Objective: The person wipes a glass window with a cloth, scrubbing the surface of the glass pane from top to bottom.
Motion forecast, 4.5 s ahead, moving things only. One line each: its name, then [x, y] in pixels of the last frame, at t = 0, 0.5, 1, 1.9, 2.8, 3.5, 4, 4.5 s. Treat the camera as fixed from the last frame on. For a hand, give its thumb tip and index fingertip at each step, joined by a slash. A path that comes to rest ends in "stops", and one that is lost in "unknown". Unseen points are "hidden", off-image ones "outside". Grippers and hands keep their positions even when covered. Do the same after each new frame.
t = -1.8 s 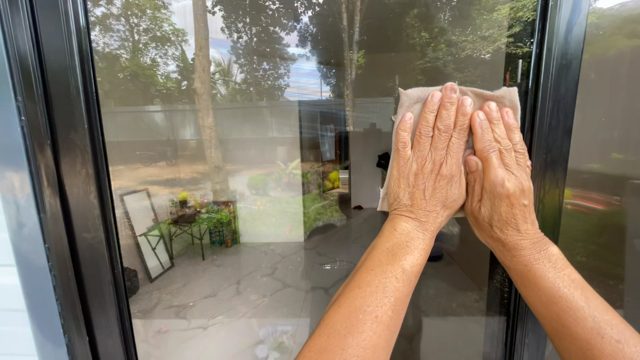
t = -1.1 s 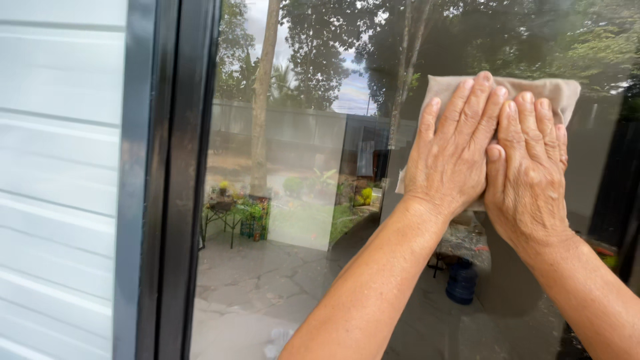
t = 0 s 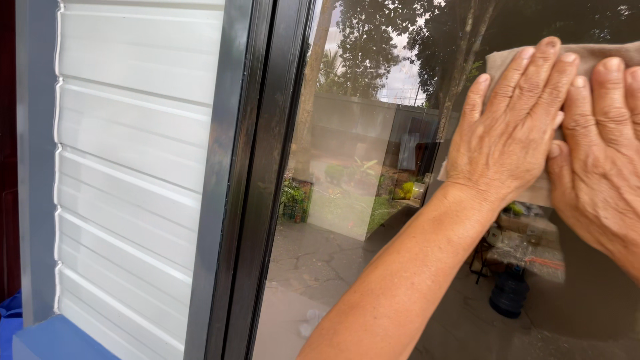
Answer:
beige cloth: [555, 122] [552, 116] [548, 121] [523, 107] [376, 67] [483, 74] outside outside
left hand: [562, 104]/[570, 53] [466, 88]/[480, 84] [567, 82]/[590, 58] [505, 104]/[503, 52] [375, 50]/[373, 11] [487, 62]/[482, 6] outside unknown
right hand: [559, 145]/[579, 81] [517, 128]/[524, 69] [505, 145]/[531, 70] [506, 117]/[515, 55] [383, 66]/[381, 21] [491, 71]/[486, 27] outside outside

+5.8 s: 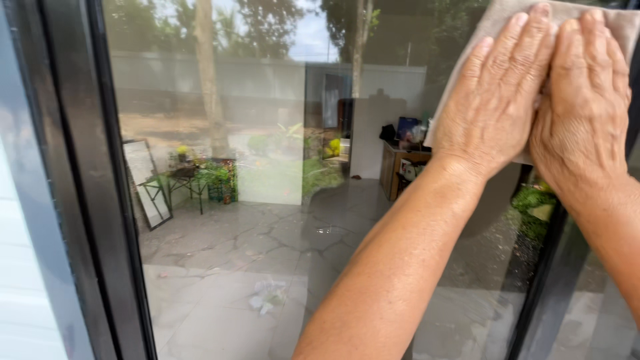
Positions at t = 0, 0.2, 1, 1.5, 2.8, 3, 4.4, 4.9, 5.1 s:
beige cloth: [538, 82] [531, 94] [474, 105] [434, 97] [214, 111] [224, 142] [483, 240] [454, 258] [444, 263]
left hand: [534, 81]/[553, 27] [540, 98]/[550, 45] [528, 103]/[523, 47] [456, 94]/[467, 41] [208, 109]/[185, 67] [223, 147]/[198, 103] [483, 250]/[489, 212] [469, 266]/[472, 231] [478, 293]/[473, 242]
right hand: [539, 74]/[572, 26] [530, 106]/[561, 50] unknown

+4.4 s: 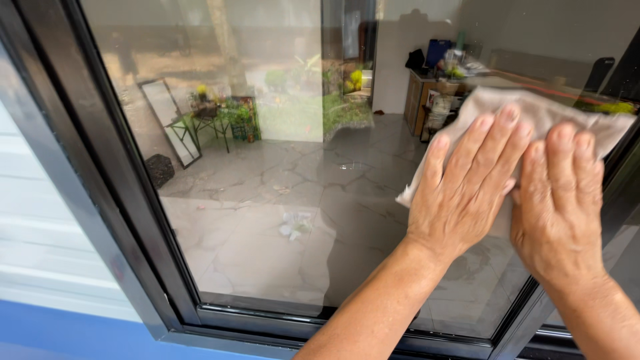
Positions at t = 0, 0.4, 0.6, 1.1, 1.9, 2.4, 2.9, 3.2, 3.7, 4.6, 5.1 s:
beige cloth: [515, 160] [479, 180] [468, 189] [434, 196] [449, 206] [377, 216] [416, 202] [429, 212] [414, 197] [240, 156] [275, 235]
left hand: [514, 171]/[527, 126] [495, 188]/[504, 150] [502, 215]/[503, 163] [455, 209]/[454, 169] [376, 197]/[385, 182] [424, 190]/[432, 229] [422, 223]/[438, 181] [441, 202]/[444, 178] [413, 213]/[429, 168] [223, 163]/[222, 123] [276, 242]/[268, 210]
right hand: [516, 184]/[536, 147] [495, 197]/[506, 168] [482, 190]/[499, 167] [448, 223]/[464, 181] [426, 222]/[435, 180] unknown

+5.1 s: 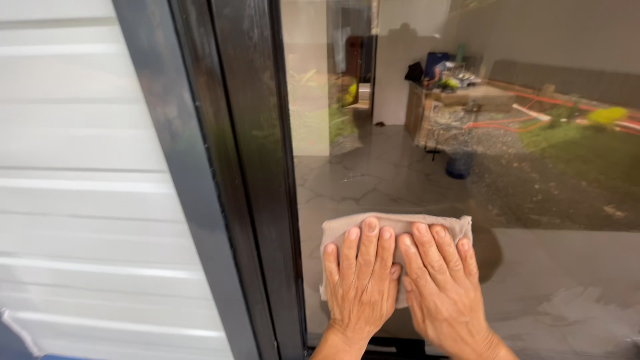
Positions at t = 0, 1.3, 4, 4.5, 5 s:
beige cloth: [396, 260] [489, 289] [565, 348] [559, 336] [547, 325]
left hand: [396, 268]/[387, 231] [494, 287]/[492, 267] outside/[582, 335] [547, 349]/[563, 331] outside/[541, 327]
right hand: [410, 278]/[405, 240] [505, 325]/[516, 291] [561, 343]/[594, 332] unknown

